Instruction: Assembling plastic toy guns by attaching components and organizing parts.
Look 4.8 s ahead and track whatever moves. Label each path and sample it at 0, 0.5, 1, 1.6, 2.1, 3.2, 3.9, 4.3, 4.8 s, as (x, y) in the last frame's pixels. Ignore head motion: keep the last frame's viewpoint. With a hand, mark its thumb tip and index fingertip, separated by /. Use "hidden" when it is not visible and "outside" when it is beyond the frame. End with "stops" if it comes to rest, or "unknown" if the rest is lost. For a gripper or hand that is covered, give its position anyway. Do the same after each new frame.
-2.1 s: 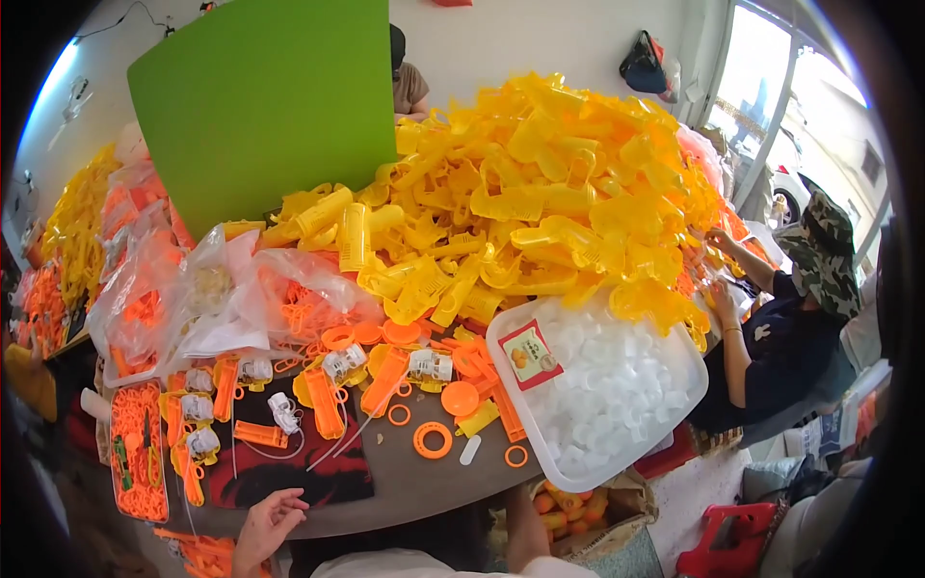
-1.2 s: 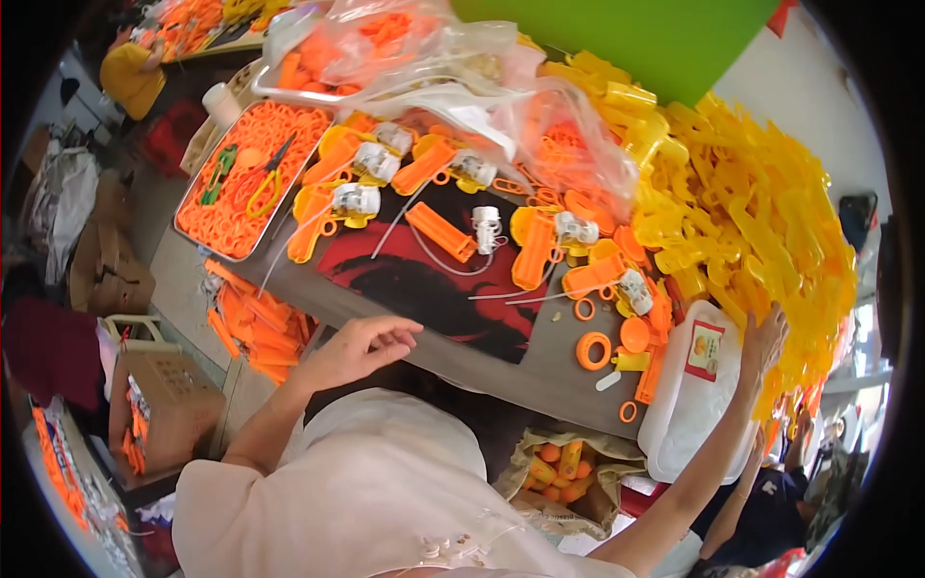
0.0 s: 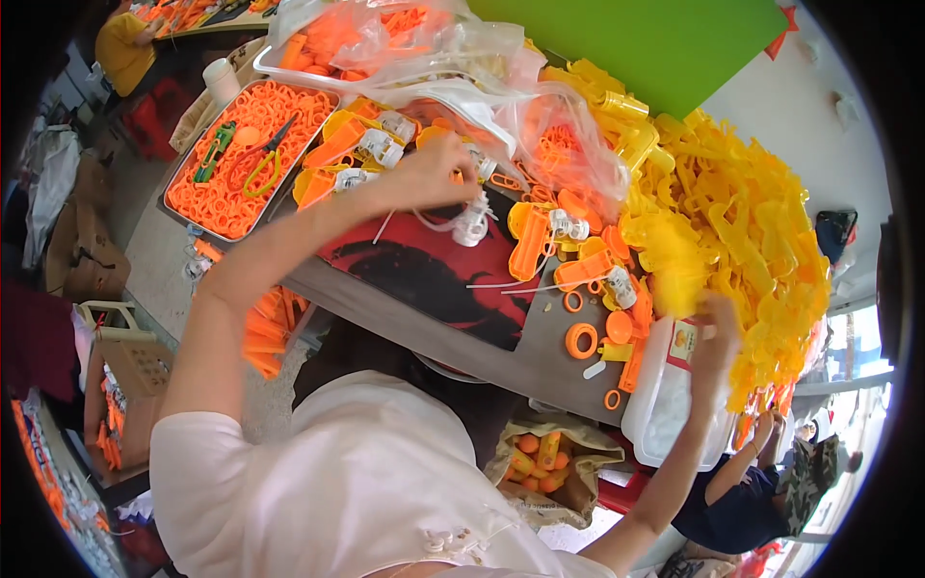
yellow gun shell half: (671, 263) (401, 259) (401, 259) (417, 258) (441, 255) (431, 247) (449, 247) stops
white motor unit with tube: (471, 223) (513, 204) (547, 273) (604, 319) (478, 281) (478, 266) (495, 268) (454, 244) (463, 294)
orange battery grip piece: (460, 173) (491, 228) (502, 285) (574, 346) (506, 336) (506, 336) (515, 338) (541, 310) (535, 280)
left hand: (472, 199)/(463, 193) (518, 183)/(496, 162) (573, 250)/(554, 215) (402, 288)/(416, 231) (436, 281)/(451, 231) (435, 289)/(444, 254) (485, 283)/(490, 256) (456, 271)/(442, 237) (437, 313)/(456, 310)
right hand: (696, 320)/(696, 303) (527, 292)/(544, 260) (575, 243)/(582, 214) (590, 302)/(588, 298) (460, 276)/(460, 275) (500, 268)/(509, 250) (520, 361)/(538, 338) (544, 325)/(553, 310) (550, 289)/(564, 285)

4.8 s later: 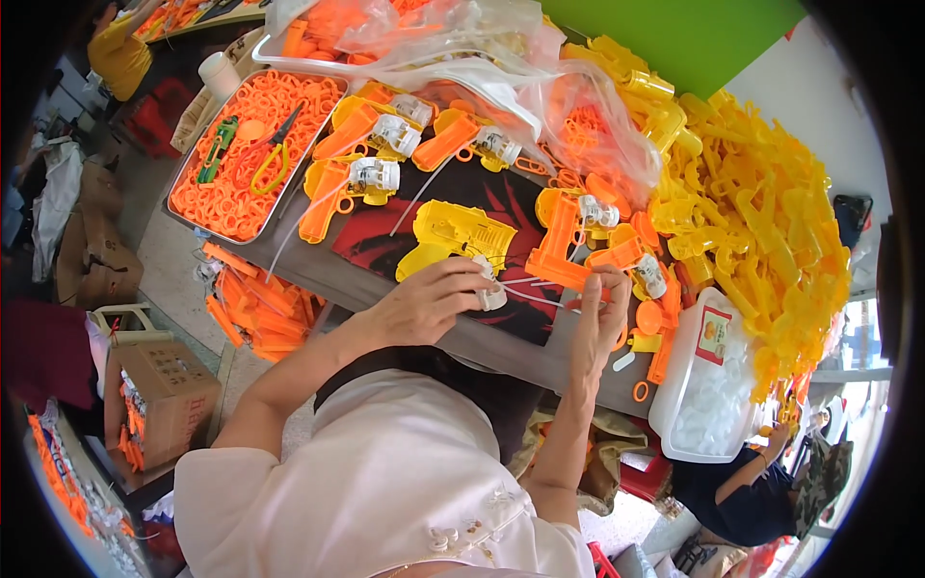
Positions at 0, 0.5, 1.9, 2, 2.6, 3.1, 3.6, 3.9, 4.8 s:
yellow gun shell half: (457, 237) (457, 237) (471, 225) (473, 226) (466, 225) (464, 225) (464, 223) (464, 223) (457, 230)
white motor unit with tube: (487, 286) (482, 278) (505, 245) (504, 245) (495, 237) stops
orange battery grip piece: (564, 270) (566, 244) (441, 240) (442, 240) (446, 236) (447, 232) (448, 228) (445, 229) (438, 235)
left hand: (460, 306)/(480, 304) (435, 244)/(442, 232) (445, 265)/(432, 232) (442, 264)/(431, 230) (448, 257)/(433, 226) unknown
right hand: (578, 277)/(592, 273) (570, 251)/(579, 222) (528, 238)/(534, 232) (508, 238)/(514, 220) (481, 249)/(481, 234) (481, 248)/(481, 227) (481, 248)/(472, 214) stops

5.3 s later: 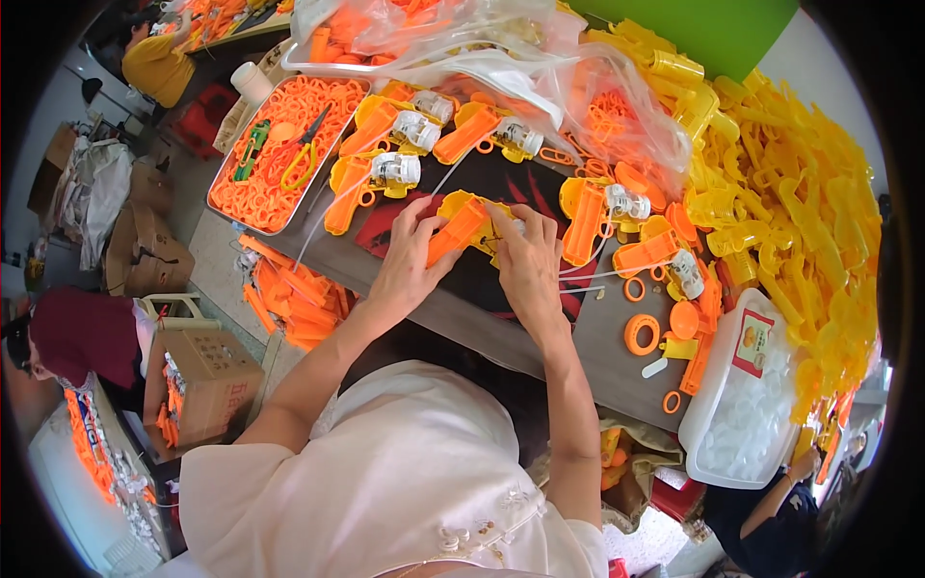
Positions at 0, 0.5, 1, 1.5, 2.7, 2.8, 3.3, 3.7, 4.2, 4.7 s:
yellow gun shell half: (477, 224) (476, 225) (473, 225) (473, 224) (497, 244) (497, 242) (498, 249) (499, 261) (506, 248) (500, 258)
white motor unit with tube: (512, 228) (512, 229) (509, 229) (508, 230) (529, 254) (531, 253) (516, 221) (527, 234) (501, 227) (502, 232)
orange battery grip piece: (457, 231) (457, 232) (451, 234) (449, 237) hidden hidden (481, 221) (462, 241) (438, 267) (440, 261)
left hand: (452, 258)/(440, 217) (453, 253)/(442, 226) (452, 253)/(441, 226) (451, 256)/(441, 227) (485, 238)/(490, 228) (484, 237)/(490, 228) (480, 242)/(490, 237) (502, 231)/(537, 202) (490, 241)/(505, 204) (488, 244)/(509, 208)
right hand: (505, 245)/(490, 206) (503, 245)/(488, 203) (500, 245)/(486, 205) (500, 247)/(485, 206) (534, 281)/(551, 242) (535, 278)/(551, 243) (522, 247)/(542, 220) (522, 246)/(552, 206) (501, 259)/(507, 247) (503, 281)/(523, 219)

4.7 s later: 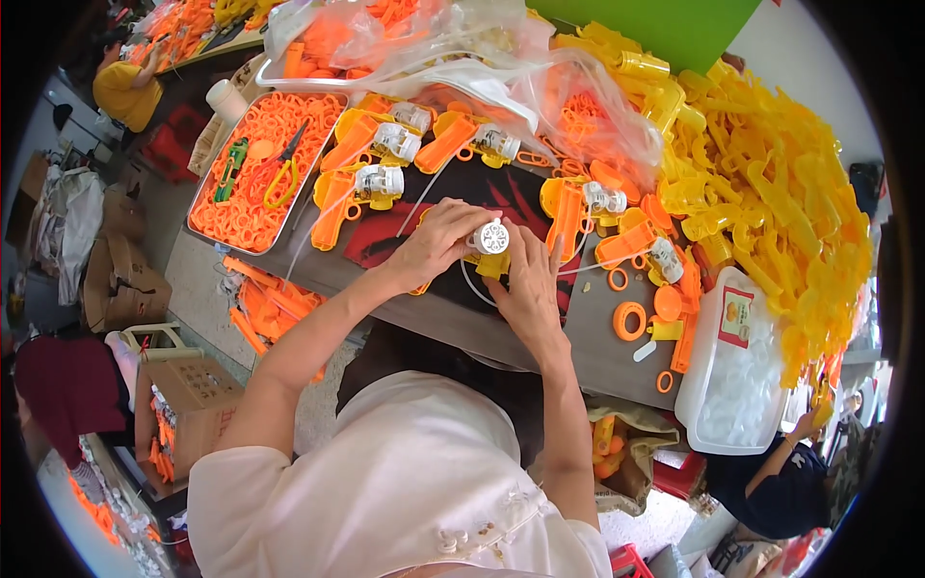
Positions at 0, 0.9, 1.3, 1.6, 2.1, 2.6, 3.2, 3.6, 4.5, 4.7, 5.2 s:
yellow gun shell half: (490, 262) (492, 245) (487, 242) (487, 244) (474, 243) (492, 240) (492, 241) (494, 242) (488, 238) (486, 236) (481, 229)
white motor unit with tube: (490, 237) (504, 224) (507, 224) (513, 227) (490, 235) (507, 234) (502, 234) (502, 234) (496, 230) (495, 227) (494, 218)
partly assembled toy gun: (571, 208) (571, 208) (571, 208) (571, 208) (571, 208) (564, 216) (557, 250) (566, 228) stops
partly assembled toy gun: (636, 244) (636, 244) (636, 244) (636, 244) (636, 244) (636, 244) (636, 244) (632, 260) (619, 217) stops
left hand: (476, 249)/(495, 213) (484, 236)/(506, 211) (484, 233)/(506, 207) (484, 237)/(496, 215) (481, 250)/(486, 229) (492, 246)/(499, 224) (486, 248)/(492, 226) (484, 248)/(492, 225) (478, 240)/(486, 218) (478, 239)/(486, 218) (474, 229)/(485, 208)
right hand: (492, 284)/(509, 223) (491, 261)/(538, 198) (483, 258)/(536, 197) (484, 253)/(535, 196) (578, 276)/(587, 257) (569, 188)/(576, 175) (557, 202)/(562, 188) (638, 240)/(667, 235) (668, 298)/(676, 292) (660, 282)/(665, 280) (667, 276)/(679, 269)

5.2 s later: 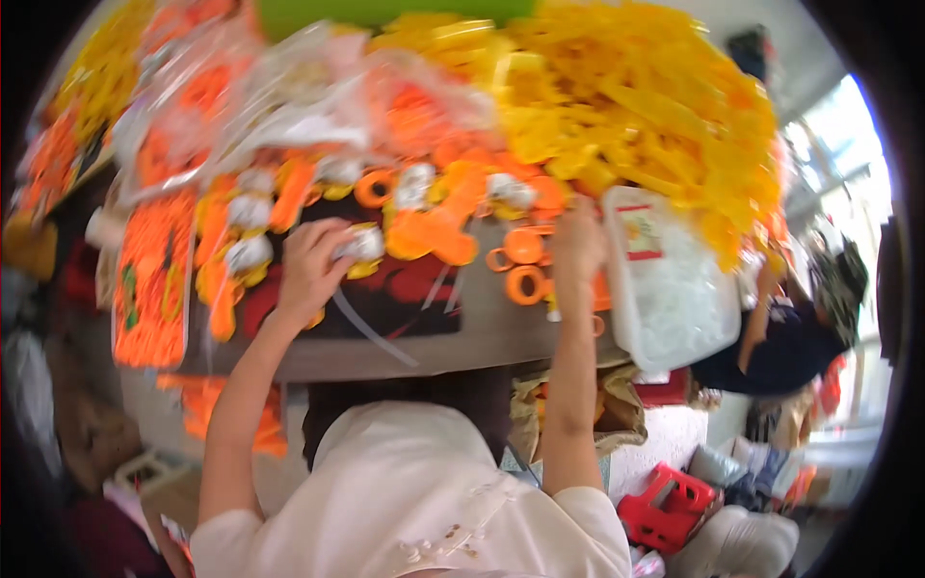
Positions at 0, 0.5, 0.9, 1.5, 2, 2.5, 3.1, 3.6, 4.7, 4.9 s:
yellow gun shell half: (351, 260) (347, 265) (345, 264) (343, 260) (350, 262) (334, 261) (327, 259) (321, 257) (296, 294) (294, 295)
white motor unit with tube: (361, 244) (368, 252) (368, 252) (369, 252) (372, 254) (345, 251) (344, 253) (346, 253) (324, 283) (321, 284)
orange battery grip piece: hidden (328, 272) (328, 291) (332, 294) (331, 294) (310, 261) (315, 268) (314, 266) (287, 308) (285, 310)
small orange ring trigger: hidden (403, 299) (409, 298) (373, 290) (344, 284) (326, 284) hidden hidden hidden hidden
partly assembled toy gun: (423, 223) (423, 223) (423, 223) (423, 223) (423, 223) (423, 223) (423, 223) (423, 223) (394, 286) (397, 226)
left hand: (348, 262)/(349, 239) (353, 288)/(331, 268) (342, 267)/(327, 259) (349, 266)/(333, 254) (352, 264)/(337, 251) (324, 271)/(331, 262) (333, 288)/(345, 269) (340, 294)/(356, 274) (323, 332)/(326, 301) (319, 335)/(323, 305)
right hand: (558, 222)/(567, 210) (418, 308)/(416, 297) (420, 310)/(423, 303) (367, 300)/(356, 281) (362, 315)/(348, 292) (371, 273)/(359, 240) (362, 266)/(359, 241) (369, 279)/(361, 241) (432, 252)/(391, 226) (432, 224)/(425, 192)

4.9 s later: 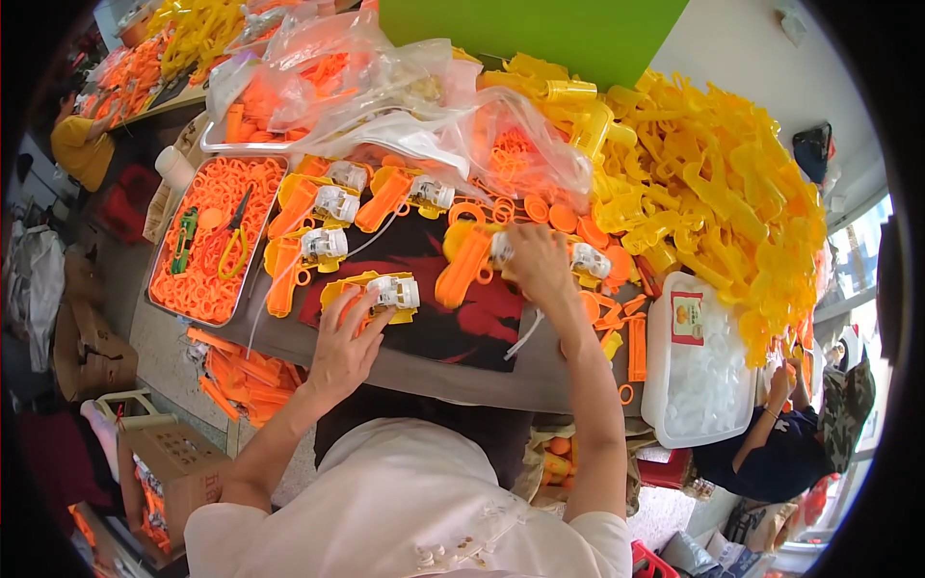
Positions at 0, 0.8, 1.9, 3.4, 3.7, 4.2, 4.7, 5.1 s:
yellow gun shell half: (364, 295) (402, 241) stops
white motor unit with tube: (395, 292) (431, 238) (431, 227) stops
orange battery grip piece: (351, 306) hidden (387, 260) stops
partly assembled toy gun: (474, 257) (499, 214) stops
yellow gun shell half: hidden hidden (753, 171) (464, 279) (477, 279) (480, 275) stops
left hand: (374, 338)/(389, 311) (409, 278)/(424, 250) (486, 293)/(504, 272) (427, 343)/(436, 323) (233, 370)/(228, 365) (197, 332)/(205, 329) (193, 324)/(189, 322) (199, 335)/(198, 319)
right hand: (505, 263)/(506, 232) (443, 323)/(446, 292) (742, 199)/(754, 191) (498, 291)/(492, 255) (503, 287)/(500, 253) (512, 283)/(505, 261) stops

